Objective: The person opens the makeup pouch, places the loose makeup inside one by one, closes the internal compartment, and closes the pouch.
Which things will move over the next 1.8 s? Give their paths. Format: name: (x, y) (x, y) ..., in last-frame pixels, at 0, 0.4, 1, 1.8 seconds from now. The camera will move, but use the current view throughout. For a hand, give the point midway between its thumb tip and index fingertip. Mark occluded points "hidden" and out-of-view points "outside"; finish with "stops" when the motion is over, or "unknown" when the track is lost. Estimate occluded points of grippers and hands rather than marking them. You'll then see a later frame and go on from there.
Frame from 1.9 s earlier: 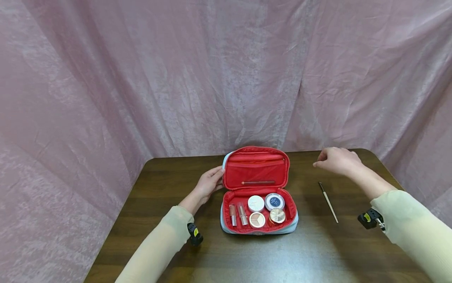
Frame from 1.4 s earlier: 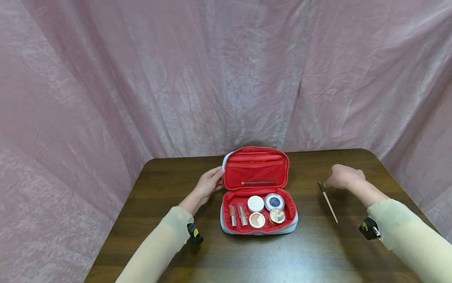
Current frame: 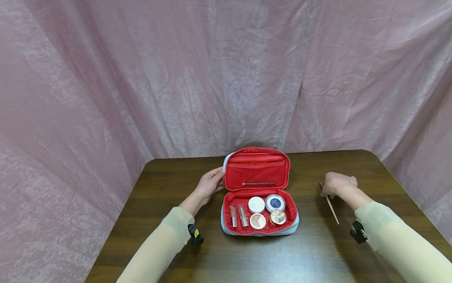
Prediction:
thin makeup brush with beige handle: (330, 204) (330, 195) (330, 181) (309, 154)

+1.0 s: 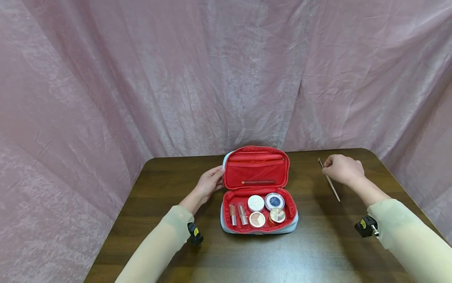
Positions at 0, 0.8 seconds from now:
thin makeup brush with beige handle: (329, 180) (309, 153)
right hand: (323, 170) (307, 145)

